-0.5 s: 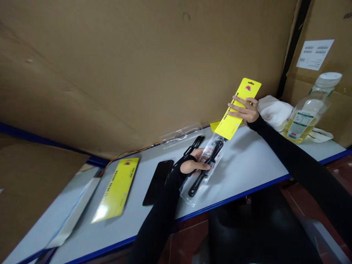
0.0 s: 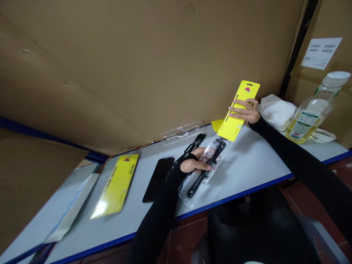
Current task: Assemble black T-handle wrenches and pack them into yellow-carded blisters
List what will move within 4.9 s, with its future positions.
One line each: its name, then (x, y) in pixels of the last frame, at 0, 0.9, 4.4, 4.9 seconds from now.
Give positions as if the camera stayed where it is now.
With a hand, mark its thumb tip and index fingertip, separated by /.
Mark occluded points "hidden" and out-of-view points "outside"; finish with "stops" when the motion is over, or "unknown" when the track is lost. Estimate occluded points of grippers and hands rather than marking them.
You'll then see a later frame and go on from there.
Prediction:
yellow backing card: (239, 111) (230, 141) (127, 180) (127, 180)
clear blister with black wrench: (205, 170) (203, 183) hidden hidden
clear plastic blister: hidden hidden (176, 132) (181, 138)
left hand: (212, 169)/(217, 159) (212, 147)/(220, 152) (189, 136)/(184, 138) unknown
right hand: (236, 112)/(228, 113) (230, 121)/(232, 119) (238, 127)/(238, 122) (227, 136)/(229, 135)

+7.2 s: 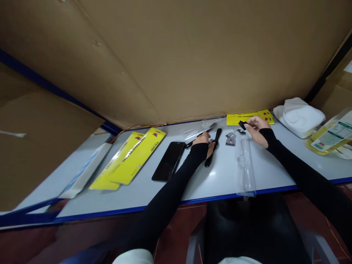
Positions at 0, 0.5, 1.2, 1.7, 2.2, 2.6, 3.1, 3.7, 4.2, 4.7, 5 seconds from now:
black T-handle wrench: (213, 147) (213, 149) (219, 137) (221, 134) (219, 135) (210, 134) (214, 133) (222, 135) (222, 137) stops
small black clamp plate: (243, 125) (241, 129) (239, 132) (231, 130) (227, 132) (243, 131) hidden hidden hidden hidden hidden
square metal blade: (230, 142) (230, 142) (230, 142) (230, 142) (230, 142) (230, 142) (229, 143) (227, 133) (226, 135) (224, 135) (222, 135)
left hand: (213, 143)/(211, 139) (219, 147)/(214, 144) (220, 130)/(213, 130) (225, 132)/(220, 129) (222, 128)/(216, 131) (212, 124)/(205, 133) (215, 132)/(204, 135) (225, 135)/(216, 134) (225, 134)/(220, 137) (223, 133)/(220, 135) (222, 133)/(216, 140)
right hand: (242, 124)/(248, 124) (236, 130)/(239, 127) (232, 133)/(237, 134) (222, 134)/(228, 135) (229, 129)/(230, 127) (245, 131)/(246, 130) (227, 148)/(229, 142) (225, 129)/(230, 129) (223, 142)/(227, 131) (222, 140)/(224, 132) (222, 140)/(223, 132)

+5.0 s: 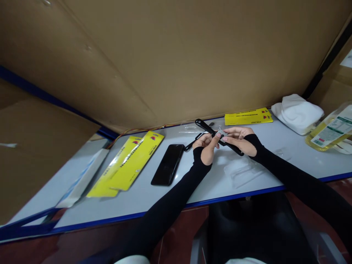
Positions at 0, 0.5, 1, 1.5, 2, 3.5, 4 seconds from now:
small black clamp plate: hidden hidden (241, 132) (221, 135) (223, 136) (221, 140) (220, 139)
left hand: (221, 133)/(215, 141) (220, 132)/(214, 136) (215, 132)/(212, 133) (220, 134)/(217, 133) (221, 134)/(220, 135) (220, 133)/(219, 133) (219, 133)/(218, 132)
right hand: (221, 140)/(222, 132) (222, 137)/(223, 132) (245, 133)/(248, 130) (220, 133)/(224, 130) (218, 137)/(224, 137) (223, 136)/(220, 133) (220, 136)/(218, 132)

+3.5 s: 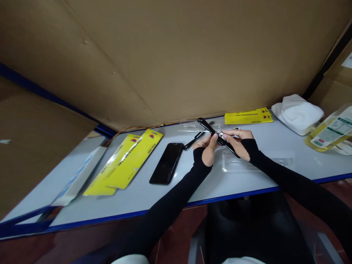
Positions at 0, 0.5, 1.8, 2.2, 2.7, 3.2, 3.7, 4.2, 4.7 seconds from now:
black T-handle wrench: (219, 138) (218, 137) (218, 137) (219, 137) (218, 138) (216, 137) (212, 135) (213, 137) (215, 138)
small silver screw: hidden hidden hidden hidden hidden hidden (235, 129) (234, 127) (227, 122)
left hand: (220, 132)/(219, 132) (219, 132)/(218, 131) (220, 131)/(219, 132) (222, 132)/(219, 132) (221, 131)/(218, 132) (218, 131)/(214, 133) (214, 129)/(210, 130) (215, 129)/(211, 130) (219, 131)/(214, 131)
right hand: (223, 135)/(219, 133) (220, 135)/(218, 131) (221, 135)/(220, 134) (221, 134)/(220, 133) (221, 134)/(220, 134) (225, 132)/(227, 131) (239, 131)/(239, 129) (231, 131)/(232, 130) (226, 123)/(224, 123)

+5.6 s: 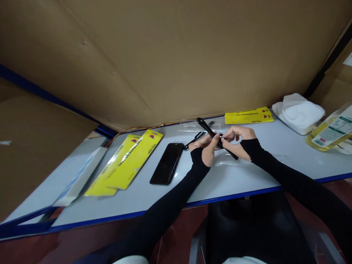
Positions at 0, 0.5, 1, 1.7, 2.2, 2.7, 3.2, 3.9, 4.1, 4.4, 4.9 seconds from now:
right hand: (221, 141)/(223, 140) (221, 140)/(224, 138) (217, 141)/(231, 147) (225, 146)/(227, 148) (224, 143)/(229, 142) (224, 144)/(227, 144) (221, 146)/(224, 143) (221, 148)/(228, 149) (222, 145)/(221, 139) (220, 146)/(224, 140) (223, 144)/(233, 148)

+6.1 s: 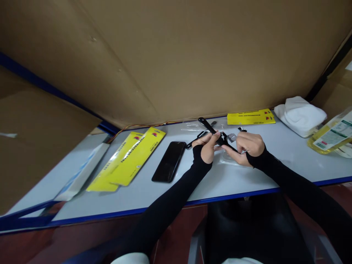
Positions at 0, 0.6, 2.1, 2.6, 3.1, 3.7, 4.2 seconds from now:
clear plastic blister: (250, 161) (250, 161) (250, 161) (226, 134) (227, 139) (228, 145) (232, 151)
black T-handle wrench: (220, 138) (222, 138) (259, 115) (251, 121) (227, 139) (229, 144) (233, 151)
small black clamp plate: (222, 139) (225, 139) hidden (251, 119) (240, 132) (231, 143) (234, 149)
right hand: (221, 147)/(234, 151) (223, 144)/(233, 145) (257, 104)/(248, 111) (244, 121)/(247, 116) (231, 145)/(225, 134) (241, 130)/(238, 129) (251, 125)/(249, 120)

